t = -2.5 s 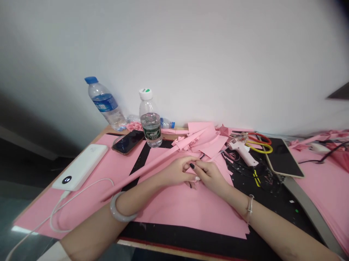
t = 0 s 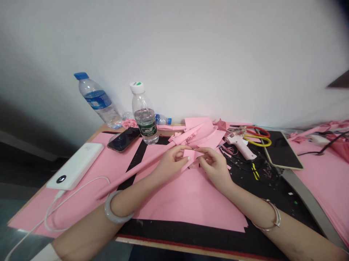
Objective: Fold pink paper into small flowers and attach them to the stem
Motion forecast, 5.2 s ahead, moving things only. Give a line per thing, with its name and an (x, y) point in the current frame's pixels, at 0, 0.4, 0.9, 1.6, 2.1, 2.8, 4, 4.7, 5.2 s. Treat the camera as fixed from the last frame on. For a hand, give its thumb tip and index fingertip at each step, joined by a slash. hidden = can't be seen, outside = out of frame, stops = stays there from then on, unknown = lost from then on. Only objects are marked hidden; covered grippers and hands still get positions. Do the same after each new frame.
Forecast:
left hand: (190, 160)/(193, 150) (197, 159)/(197, 165) (190, 153)/(194, 157) (194, 159)/(196, 159) (198, 167)/(195, 170) (196, 164)/(196, 170) (195, 160)/(192, 152) (186, 145)/(189, 144) (187, 159)/(197, 153)
right hand: (201, 158)/(194, 151) (203, 156)/(196, 156) (198, 165)/(188, 154) (203, 158)/(196, 153) (197, 158)/(204, 168) (197, 158)/(204, 169) (201, 158)/(205, 166) (201, 151)/(199, 156) (202, 152)/(198, 149)

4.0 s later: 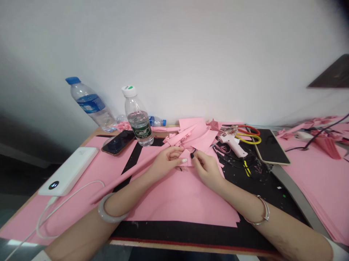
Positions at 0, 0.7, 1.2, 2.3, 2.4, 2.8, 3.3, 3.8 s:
small folded pink paper piece: (186, 157) (185, 153) (187, 156) (185, 157) (185, 157) (184, 159) (189, 168) (190, 168)
left hand: (188, 160)/(186, 152) (179, 146)/(182, 144) (181, 159)/(190, 153) (186, 155)/(174, 159) (186, 154)/(174, 158) (185, 153)/(173, 155) (188, 166)/(182, 159) (194, 172)/(182, 171)
right hand: (194, 157)/(198, 165) (193, 151)/(192, 155) (194, 152)/(191, 149) (191, 159)/(185, 152) (191, 160)/(185, 152) (190, 160)/(184, 153) (189, 159)/(193, 166) (191, 156)/(197, 165)

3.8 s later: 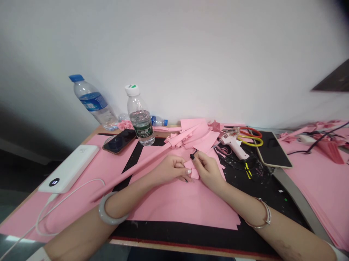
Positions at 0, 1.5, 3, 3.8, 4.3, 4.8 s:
small folded pink paper piece: (191, 168) (188, 156) (186, 158) (187, 160) stops
left hand: (195, 173)/(183, 172) (185, 157)/(188, 152) (180, 158)/(186, 153) (188, 155)/(188, 155) (190, 157)/(184, 165) (191, 157)/(184, 165)
right hand: (193, 157)/(198, 166) (190, 160)/(196, 167) (188, 160)/(193, 165) stops

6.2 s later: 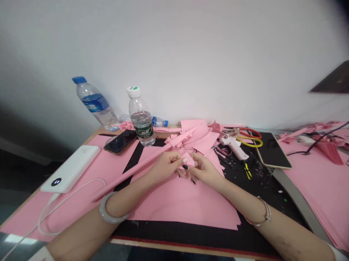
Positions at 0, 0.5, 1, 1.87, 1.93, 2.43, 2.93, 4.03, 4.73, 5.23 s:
left hand: (190, 159)/(179, 166) (193, 160)/(186, 167) (189, 159)/(179, 167) (188, 159)/(182, 173) (187, 158)/(183, 174) (182, 150)/(179, 153) unknown
right hand: (183, 166)/(188, 165) (188, 157)/(195, 167) (190, 155)/(195, 167) (187, 165)/(191, 172) (187, 165)/(190, 172) (192, 156)/(199, 169) (192, 160)/(190, 150) (193, 162)/(189, 151) (198, 159)/(193, 151) (198, 158)/(190, 154)

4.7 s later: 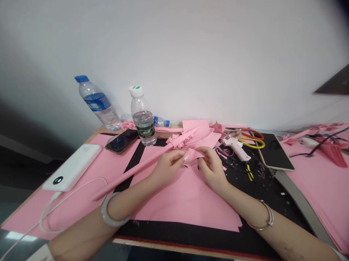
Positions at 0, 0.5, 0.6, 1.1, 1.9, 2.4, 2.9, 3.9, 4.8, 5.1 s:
small folded pink paper piece: (191, 156) (190, 161) (190, 161) (186, 162) (187, 165) (189, 166) (189, 156) stops
left hand: (187, 158)/(191, 158) (191, 161)/(191, 164) (191, 160)/(191, 163) (188, 155)/(191, 156) (195, 166)/(192, 171) (195, 166)/(192, 169) (186, 155)/(185, 149) (179, 160)/(188, 153) (185, 149)/(184, 160) (189, 154)/(184, 161)
right hand: (200, 159)/(194, 151) (199, 159)/(191, 154) (199, 159)/(191, 155) (196, 165)/(188, 158) (192, 158)/(199, 169) (193, 158)/(200, 169) (194, 158)/(194, 163) (192, 164)/(192, 165) (192, 158)/(191, 162) (192, 157)/(191, 161)

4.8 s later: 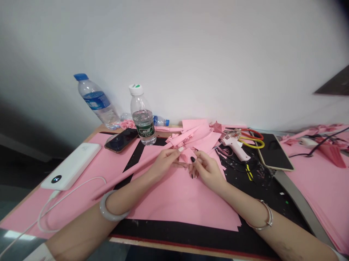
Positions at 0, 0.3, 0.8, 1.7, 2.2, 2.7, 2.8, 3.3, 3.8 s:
left hand: (185, 148)/(184, 159) (189, 153)/(184, 160) (190, 156)/(184, 162) (191, 161)/(185, 160) (190, 157)/(179, 164) unknown
right hand: (192, 157)/(191, 161) (192, 156)/(191, 161) (191, 156)/(191, 161) (189, 157)/(192, 157) (191, 156)/(194, 164) (193, 157)/(194, 153) (190, 160)/(192, 147) (192, 160)/(186, 156) (196, 157)/(196, 163)

